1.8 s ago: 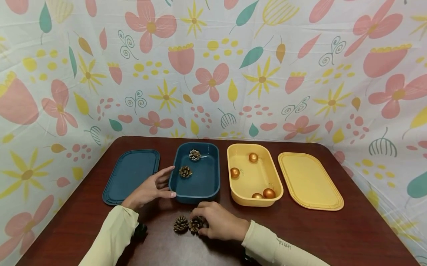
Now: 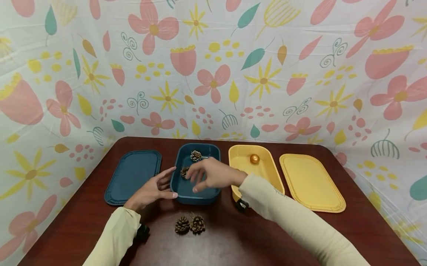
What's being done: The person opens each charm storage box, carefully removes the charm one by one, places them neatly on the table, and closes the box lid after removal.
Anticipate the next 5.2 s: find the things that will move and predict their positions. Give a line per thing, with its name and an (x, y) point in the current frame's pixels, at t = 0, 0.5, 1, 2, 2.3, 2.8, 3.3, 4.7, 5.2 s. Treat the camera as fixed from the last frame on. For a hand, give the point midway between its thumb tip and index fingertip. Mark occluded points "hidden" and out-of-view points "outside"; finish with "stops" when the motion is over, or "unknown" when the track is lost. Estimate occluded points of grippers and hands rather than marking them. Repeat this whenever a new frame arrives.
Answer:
brown pine cone: (185, 173) (185, 173) (185, 173) (186, 165) (185, 157) (198, 167) (215, 205) (213, 226) (211, 228)
right hand: (196, 186) (189, 160) (191, 168) (192, 168) (190, 160) (203, 169) (221, 205) (217, 228) (215, 230)

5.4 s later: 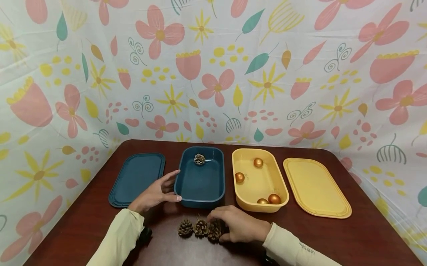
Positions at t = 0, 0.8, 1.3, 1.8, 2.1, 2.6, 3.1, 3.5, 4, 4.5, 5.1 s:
white-tipped pine cone: (199, 159) (199, 159) (199, 159) (199, 159) (199, 159) (199, 159) (198, 160) (197, 159) (194, 161) (194, 158) (192, 153)
right hand: (219, 232) (221, 229) (216, 214) (205, 169) (197, 155) (199, 149) (205, 154) (204, 162) (201, 162) (200, 157) (198, 153)

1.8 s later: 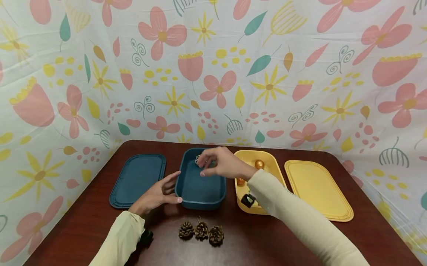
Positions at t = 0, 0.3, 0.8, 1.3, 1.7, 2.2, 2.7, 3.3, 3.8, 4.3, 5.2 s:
white-tipped pine cone: (198, 160) (198, 160) (198, 160) (199, 161) (199, 160) (195, 163) (195, 159) (194, 154) (204, 170) (227, 192) (241, 227)
right hand: (206, 171) (199, 156) (201, 150) (207, 155) (205, 163) (202, 163) (201, 159) (200, 154) (210, 170) (232, 193) (245, 229)

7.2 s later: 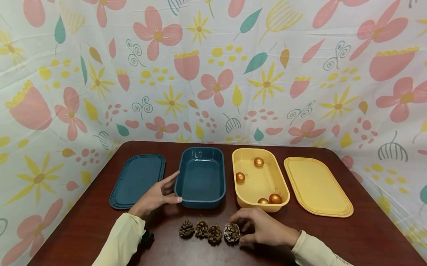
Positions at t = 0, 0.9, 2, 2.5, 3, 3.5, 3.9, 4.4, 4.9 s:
gold ball ornament: (240, 177) (240, 177) (240, 177) (240, 177) (240, 177) (241, 178) (241, 177) (245, 171) (260, 180)
left hand: (187, 184) (186, 179) (249, 184) stops
right hand: (240, 233) (250, 226) (275, 183) (264, 180) (248, 165) (246, 176) (246, 179) (250, 173) (265, 180)

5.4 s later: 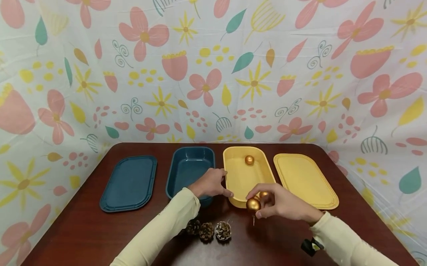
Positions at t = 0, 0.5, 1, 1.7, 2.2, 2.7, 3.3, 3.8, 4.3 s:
gold ball ornament: (253, 205) (242, 222) (240, 227) stops
gold ball ornament: (254, 198) (254, 198) (254, 198) (254, 198) (254, 198) (254, 198) (253, 197) (249, 192) (249, 181)
right hand: (259, 207) (246, 223) (244, 228) (245, 228) (248, 219) (255, 189) (260, 198) (255, 194) (253, 182)

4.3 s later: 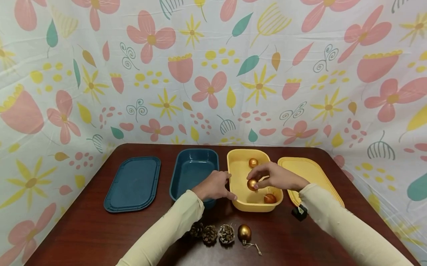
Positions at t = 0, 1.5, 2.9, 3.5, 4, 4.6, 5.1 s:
gold ball ornament: (253, 184) (261, 230) (258, 231) stops
right hand: (257, 185) (264, 231) (262, 231) (263, 231) (263, 233) (265, 221) (266, 194)

